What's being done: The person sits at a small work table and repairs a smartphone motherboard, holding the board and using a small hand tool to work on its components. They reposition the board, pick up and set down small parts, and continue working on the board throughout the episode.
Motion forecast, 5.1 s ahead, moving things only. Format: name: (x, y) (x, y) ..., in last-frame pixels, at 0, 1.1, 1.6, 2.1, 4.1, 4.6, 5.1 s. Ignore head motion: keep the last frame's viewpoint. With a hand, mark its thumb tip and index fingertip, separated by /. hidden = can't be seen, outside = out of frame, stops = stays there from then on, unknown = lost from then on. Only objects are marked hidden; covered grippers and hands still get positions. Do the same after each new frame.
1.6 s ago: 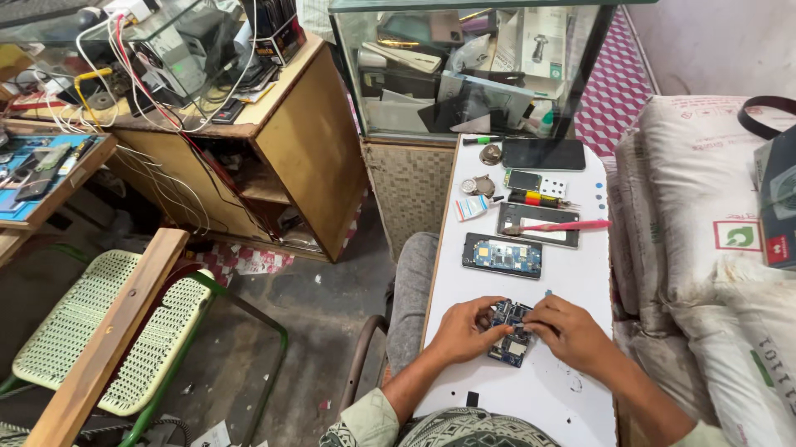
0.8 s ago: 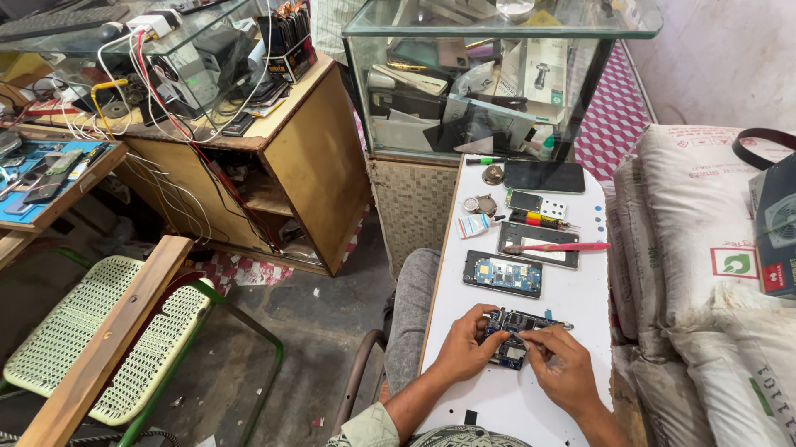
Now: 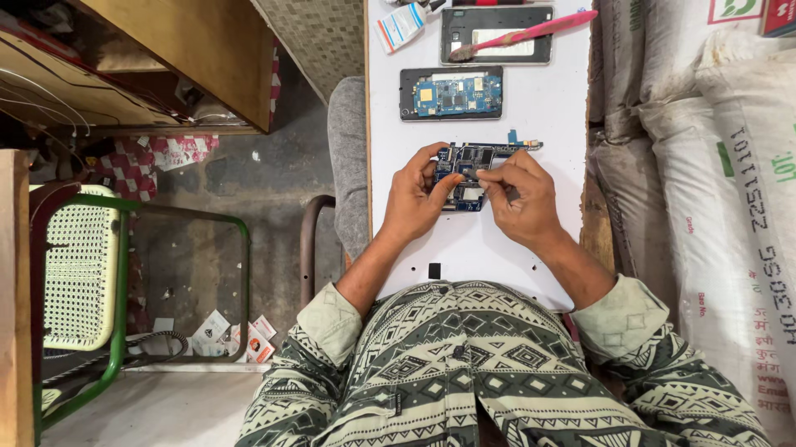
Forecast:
blue L-shaped motherboard: (464, 175) (463, 175) (460, 179) (461, 170) (410, 158) (406, 159) (419, 160)
left hand: (459, 176)/(452, 148) (461, 177)/(453, 145) (460, 180)/(452, 147) (455, 173)/(444, 135) (412, 152)/(390, 124) (406, 154)/(388, 126) (417, 157)/(396, 129)
right hand: (483, 180)/(480, 175) (497, 165)/(477, 160) (487, 179)/(468, 180) (526, 142)/(522, 142) unknown

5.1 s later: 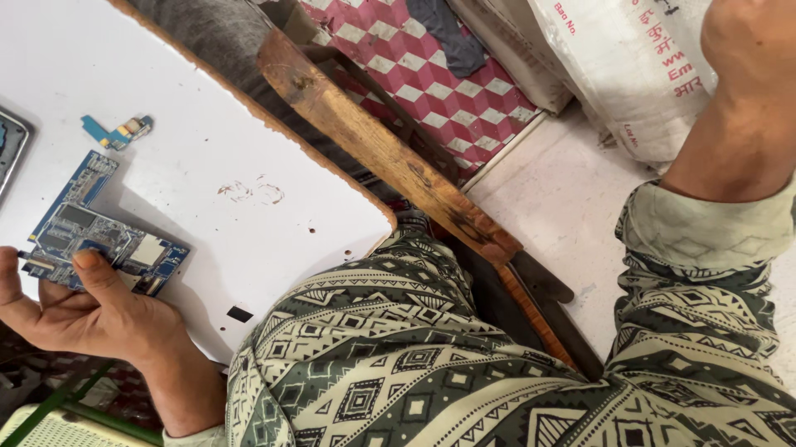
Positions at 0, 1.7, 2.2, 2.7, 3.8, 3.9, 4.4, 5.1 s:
tiny square metal frame: hidden hidden hidden hidden (355, 157) (355, 146) (360, 95) (334, 118)
left hand: (86, 252)/(16, 258) (97, 255)/(27, 261) (99, 253)/(31, 260) (97, 250)/(31, 257) (103, 251)/(33, 251) (108, 250)/(31, 248) (121, 253)/(24, 239) (119, 262)/(18, 243)

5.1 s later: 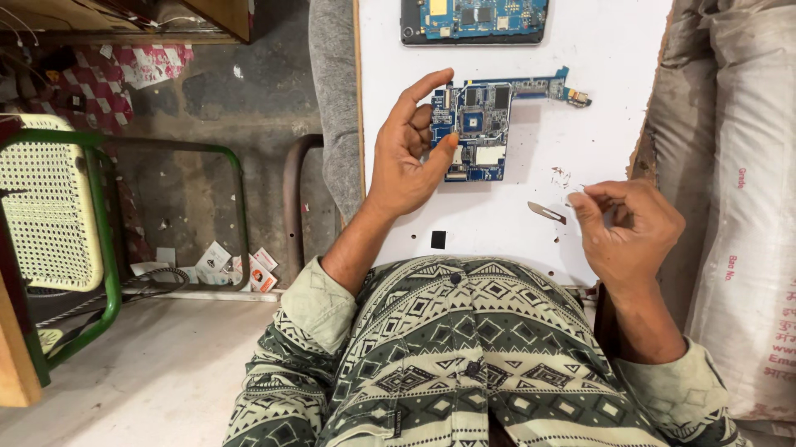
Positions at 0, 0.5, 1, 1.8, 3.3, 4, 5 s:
blue L-shaped motherboard: (473, 128) (470, 129) (465, 132) (456, 117) (385, 117) (382, 115) (373, 111)
tiny square metal frame: (580, 189) hidden hidden hidden (634, 209) stops
left hand: (454, 140)/(445, 73) (458, 135)/(442, 71) (458, 132)/(440, 76) (452, 111)/(427, 69) (390, 112)/(355, 78) (383, 113)/(348, 77) (372, 117)/(338, 63)
right hand: (580, 188)/(594, 188) (589, 180)/(591, 169) (579, 182)/(580, 170) (573, 177)/(577, 161) (599, 313)/(610, 319) (629, 292)/(633, 291) (635, 328)/(641, 329)

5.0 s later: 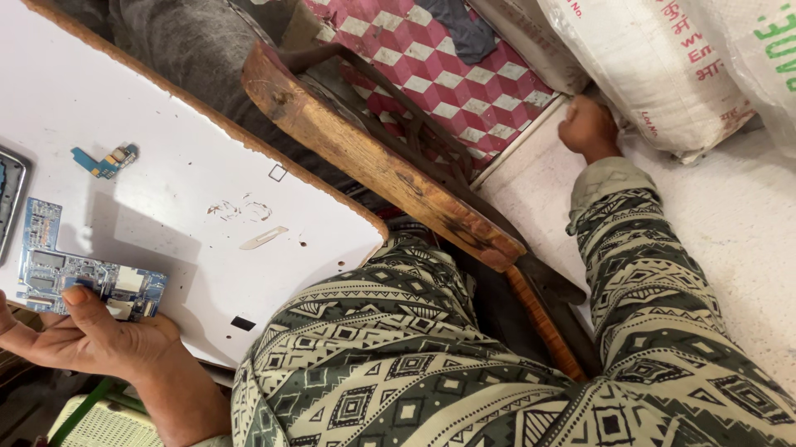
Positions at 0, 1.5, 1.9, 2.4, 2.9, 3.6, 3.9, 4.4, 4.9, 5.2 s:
blue L-shaped motherboard: (87, 281) (91, 283) (88, 290) (114, 270) (81, 296) (142, 232) (140, 227) (141, 222) (142, 203) (142, 207)
tiny square metal frame: (277, 173) (277, 173) (277, 173) (277, 173) (277, 173) (277, 173) (269, 151) (270, 136) (270, 122) (270, 114)
left hand: (82, 294)/(4, 301) (76, 297)/(4, 305) (67, 313)/(5, 312) (91, 304)/(32, 299) (81, 322)/(12, 315) (119, 276)/(40, 275) (103, 282)/(21, 278) (108, 284)/(16, 287) (122, 270)/(6, 280) (156, 303)/(44, 303)
right hand: (559, 118)/(565, 113) (444, 218)/(446, 215) (441, 178)/(436, 165) (415, 22)/outside outside (347, 135)/(327, 154) (287, 160)/(252, 154) (214, 157)/(183, 143) (180, 196)/(105, 165) (299, 403)/(280, 349)

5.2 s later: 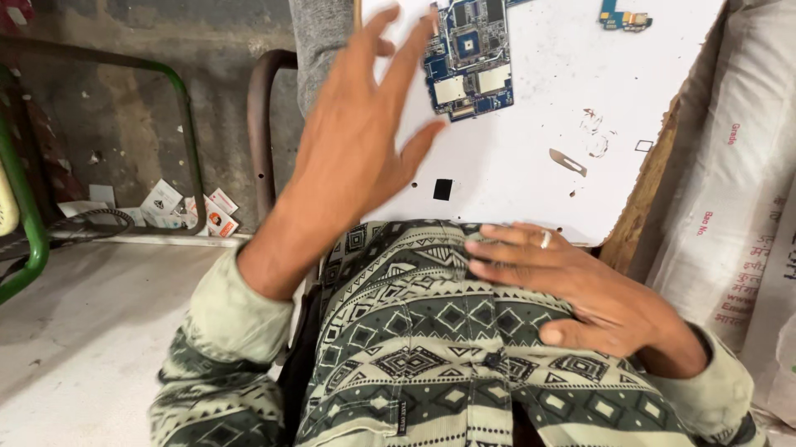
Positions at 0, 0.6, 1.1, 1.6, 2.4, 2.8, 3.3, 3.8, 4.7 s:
blue L-shaped motherboard: (470, 56) (470, 56) (470, 56) (473, 52) (478, 48) (475, 43) (469, 36) (470, 37) (473, 43)
left hand: (440, 136)/(425, 41) (420, 307)/(452, 300) (424, 191)/(428, 162) (476, 132)/outside (462, 125)/(453, 11) (465, 126)/(444, 4) (464, 123)/outside (464, 127)/outside (462, 132)/(439, 8)
right hand: (535, 334)/(476, 270) (648, 350)/(578, 335) (710, 184)/(700, 184) (570, 177)/(576, 146) (581, 165)/(569, 149) (577, 169)/(568, 149) (567, 165)/(569, 155) (563, 167)/(566, 159) (565, 168)/(570, 169)

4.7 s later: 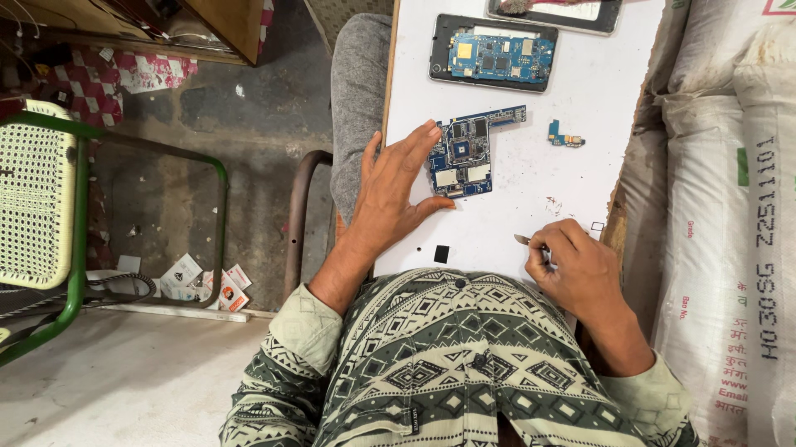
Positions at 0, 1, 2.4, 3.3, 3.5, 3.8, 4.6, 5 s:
steel scalpel blade: (526, 241) (525, 237) hidden (513, 173) (512, 171) (530, 174) (530, 174) hidden
left hand: (453, 214)/(435, 134) (450, 206)/(429, 125) (457, 199)/(448, 154) (449, 130)/(455, 129) (440, 117)/(441, 129) (436, 115)/(440, 131) (433, 121)/(439, 134) (440, 149)/(431, 119)
right hand: (536, 245)/(538, 245) (529, 248)/(524, 233) (529, 223)/(529, 217) (498, 175)/(512, 163) (502, 172)/(513, 160) (518, 165)/(518, 157) (517, 165)/(518, 157) (522, 160)/(520, 147)

